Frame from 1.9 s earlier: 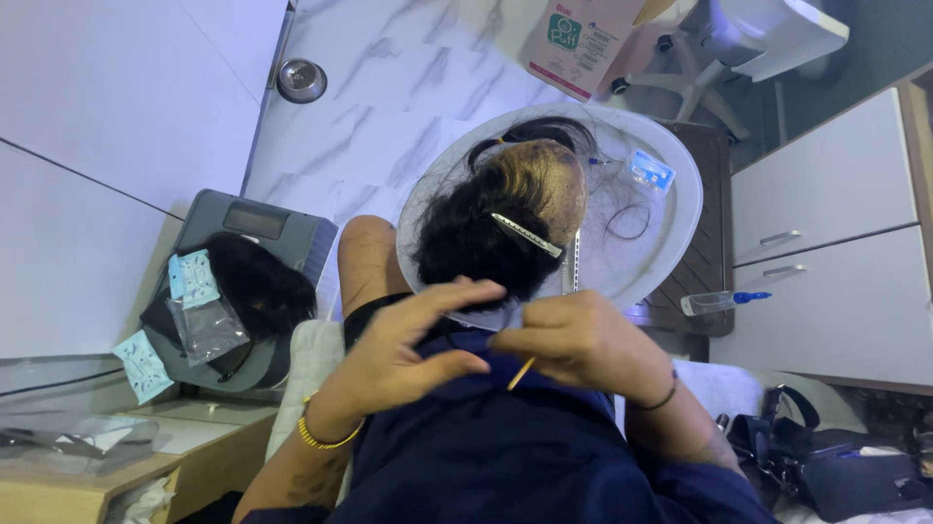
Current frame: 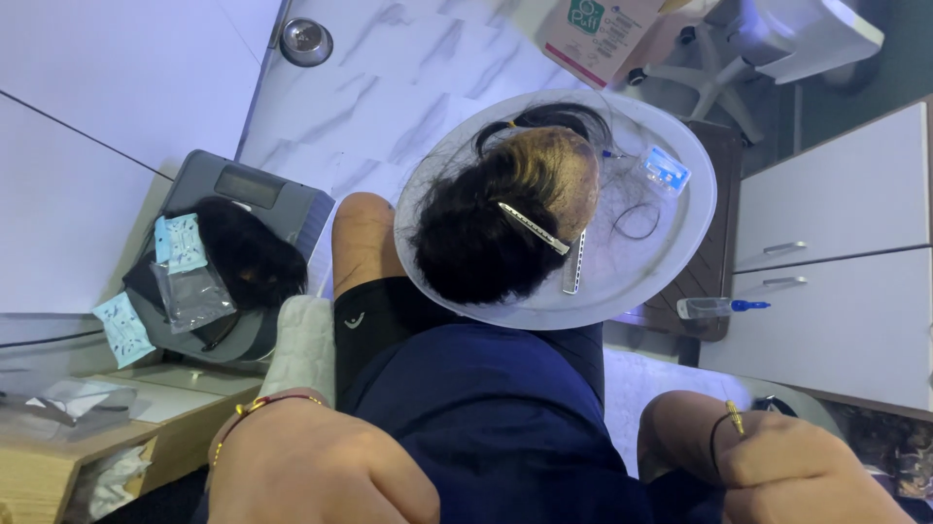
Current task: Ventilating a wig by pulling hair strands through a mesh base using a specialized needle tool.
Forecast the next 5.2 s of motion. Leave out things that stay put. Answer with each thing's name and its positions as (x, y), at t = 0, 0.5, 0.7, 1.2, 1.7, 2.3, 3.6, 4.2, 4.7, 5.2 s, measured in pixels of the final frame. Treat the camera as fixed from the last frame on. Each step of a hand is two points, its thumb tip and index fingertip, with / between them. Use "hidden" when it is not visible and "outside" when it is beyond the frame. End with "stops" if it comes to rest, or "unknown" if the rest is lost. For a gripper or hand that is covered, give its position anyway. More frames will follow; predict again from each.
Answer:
wooden-handled ventilating needle: (736, 421) (747, 431) (752, 431) (776, 394) (720, 269) (710, 251) (639, 220) (629, 227) (629, 208) (633, 218)
mannequin head with clipped black wig: (506, 215) (506, 215) (506, 215) (506, 215) (508, 222) (524, 234) (525, 208) stops
right hand: (702, 473)/(674, 463) (752, 506)/(806, 522) outside (734, 384)/(784, 338) (732, 255)/(699, 235) (728, 238)/(691, 224) (623, 221)/(634, 218) (607, 227)/(619, 224) (621, 208)/(625, 208) (621, 220)/(631, 218)

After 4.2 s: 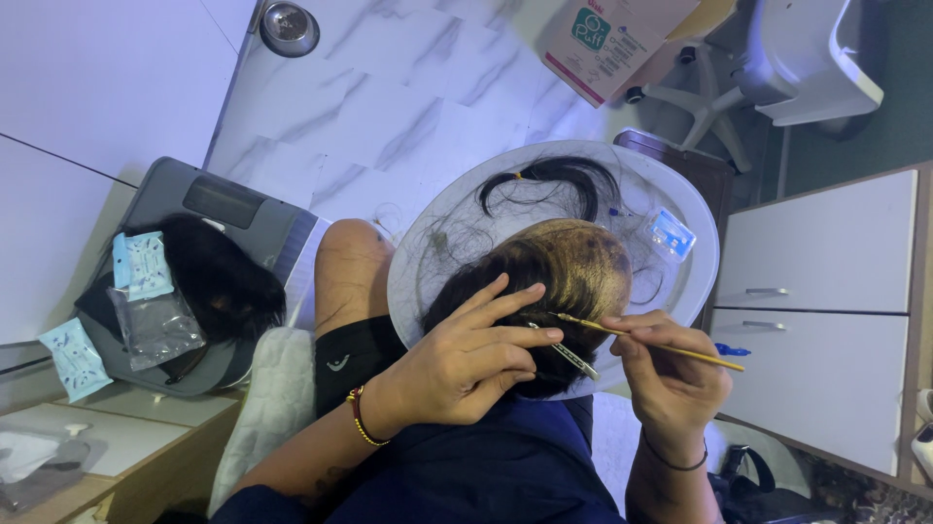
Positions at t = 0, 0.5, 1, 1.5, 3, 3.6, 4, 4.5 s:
wooden-handled ventilating needle: (650, 342) (649, 314) (656, 335) (653, 352) (633, 312) (635, 311) (642, 310) (644, 310)
left hand: (531, 370)/(527, 375) (533, 371)/(527, 375) (531, 370)/(525, 375) (529, 368)/(525, 373) (531, 316)/(523, 305) (523, 300)/(520, 303) (532, 305)/(526, 308) (535, 304)/(528, 306)
right hand: (625, 336)/(640, 338) (640, 314)/(644, 311) (642, 335)/(653, 333) (633, 347)/(650, 345) (620, 315)/(634, 303) (622, 314)/(637, 303) (632, 310)/(649, 303) (636, 312)/(653, 307)

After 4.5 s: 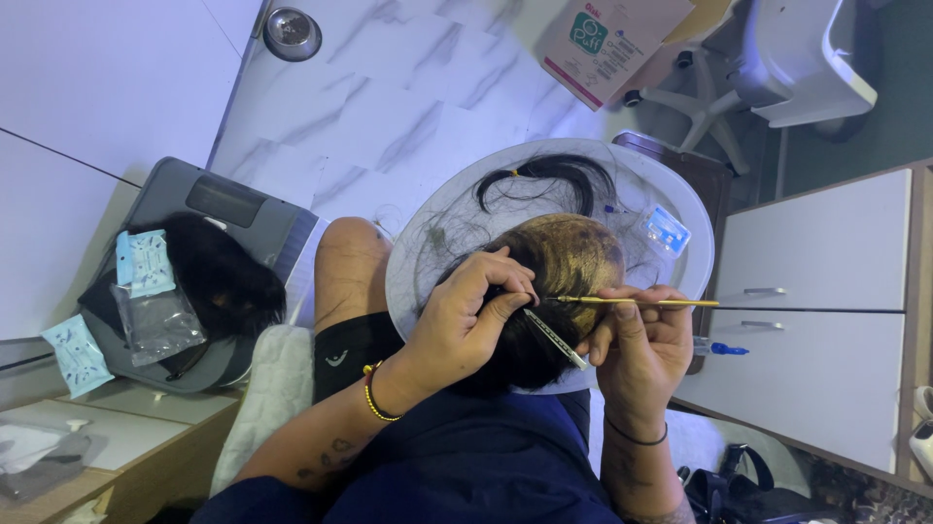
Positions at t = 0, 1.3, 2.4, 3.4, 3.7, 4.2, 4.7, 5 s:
wooden-handled ventilating needle: (637, 301) (653, 272) (647, 309) (629, 295) (624, 293) (624, 296) (627, 295) (627, 304)
left hand: (528, 292)/(522, 294) (527, 298)/(521, 300) (532, 355)/(527, 361) (534, 353)/(527, 361) (534, 353)/(530, 356) (521, 298)/(516, 298) (519, 292)/(514, 296) (527, 298)/(522, 301)
right hand: (629, 303)/(645, 298) (637, 271)/(656, 268) (639, 313)/(662, 305) (625, 296)/(640, 292) (615, 299)/(633, 293) (611, 297)/(629, 288) (619, 296)/(638, 286) (615, 303)/(635, 297)

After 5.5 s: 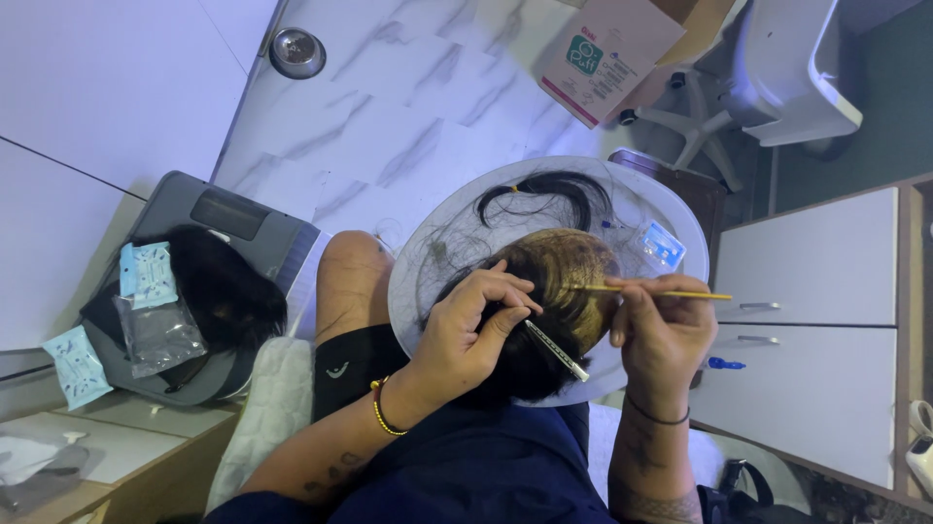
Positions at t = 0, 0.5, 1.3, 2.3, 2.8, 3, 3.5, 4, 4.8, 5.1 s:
wooden-handled ventilating needle: (653, 291) (680, 300) (639, 318) (620, 318) (619, 318) (621, 317) stops
left hand: (529, 305)/(523, 308) (540, 365)/(535, 373) (535, 363)/(534, 373) (534, 358)/(535, 369) (541, 361)/(537, 368) (528, 343)/(522, 339) (525, 309)/(520, 309) stops
right hand: (629, 287)/(651, 286) (668, 298)/(670, 297) (627, 320)/(647, 320) (613, 317)/(622, 314) (610, 319)/(624, 316) (607, 320)/(625, 312) (606, 314)/(623, 306) (615, 311)/(634, 303) (622, 311)/(636, 308) (622, 311)/(637, 307)

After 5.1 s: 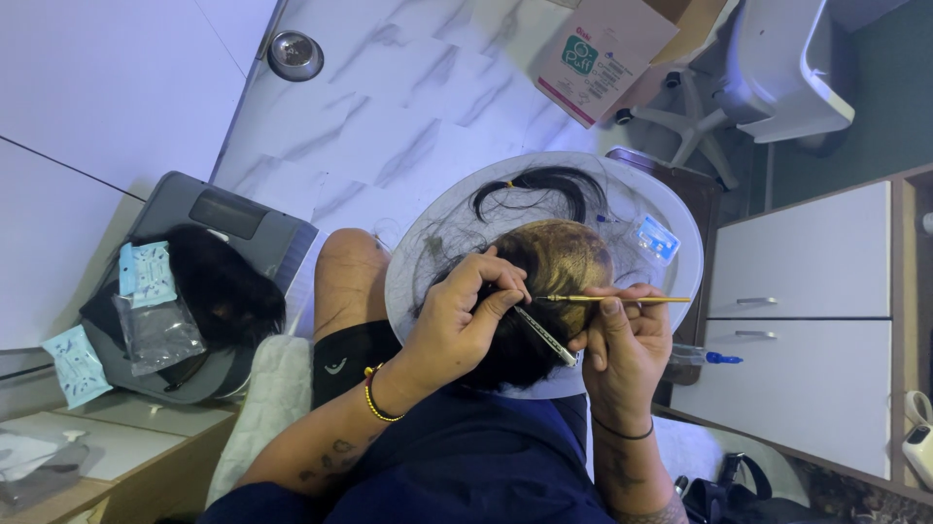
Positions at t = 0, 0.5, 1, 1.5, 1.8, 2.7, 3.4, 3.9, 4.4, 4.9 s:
wooden-handled ventilating needle: (615, 298) (616, 300) (612, 300) (608, 298) (605, 294) (630, 311) (617, 300) (610, 301) (606, 300) (624, 293)
left hand: (519, 288)/(515, 292) (519, 284)/(513, 289) (500, 277)/(495, 283) (507, 284)/(499, 284) (501, 277)/(498, 283) (525, 345)/(519, 350) (525, 348)/(519, 351) (516, 331)/(509, 330) (506, 286)/(503, 290) (507, 279)/(503, 284)
right hand: (614, 298)/(628, 294) (613, 299)/(631, 298) (604, 300)/(620, 295) (602, 297)/(610, 293) (608, 296)/(614, 292) (618, 313)/(634, 314) (614, 300)/(624, 299) (604, 301)/(613, 301) (604, 301)/(618, 295) (621, 295)/(635, 290)

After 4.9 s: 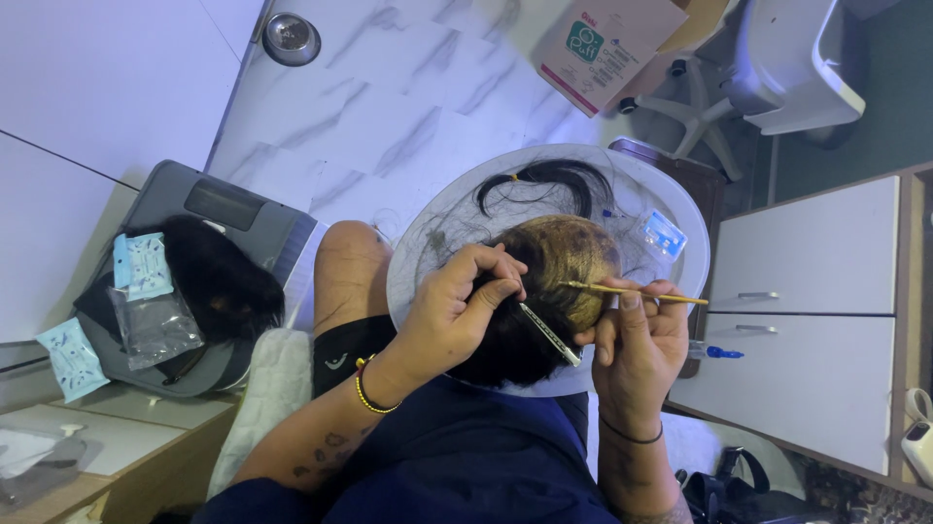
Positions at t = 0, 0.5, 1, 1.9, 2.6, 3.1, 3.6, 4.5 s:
wooden-handled ventilating needle: (636, 293) (662, 288) (691, 275) (661, 322) (644, 301) (639, 298) (638, 296) (656, 316)
mannequin head with clipped black wig: (531, 298) (538, 296) (566, 290) (569, 288) (567, 289) (571, 290) (570, 301) (571, 300)
left hand: (518, 279)/(513, 285) (518, 312)/(515, 315) (533, 355)/(533, 359) (562, 355)/(555, 359) (562, 353)/(553, 359) (558, 324)/(551, 318) (543, 294)/(539, 299) (555, 300)/(551, 306)
right hand: (633, 295)/(646, 290) (675, 291)/(680, 287) (680, 274)/(678, 273) (644, 323)/(670, 322) (639, 301)/(650, 300) (625, 302)/(644, 290) (628, 298)/(644, 289) (649, 309)/(664, 307)

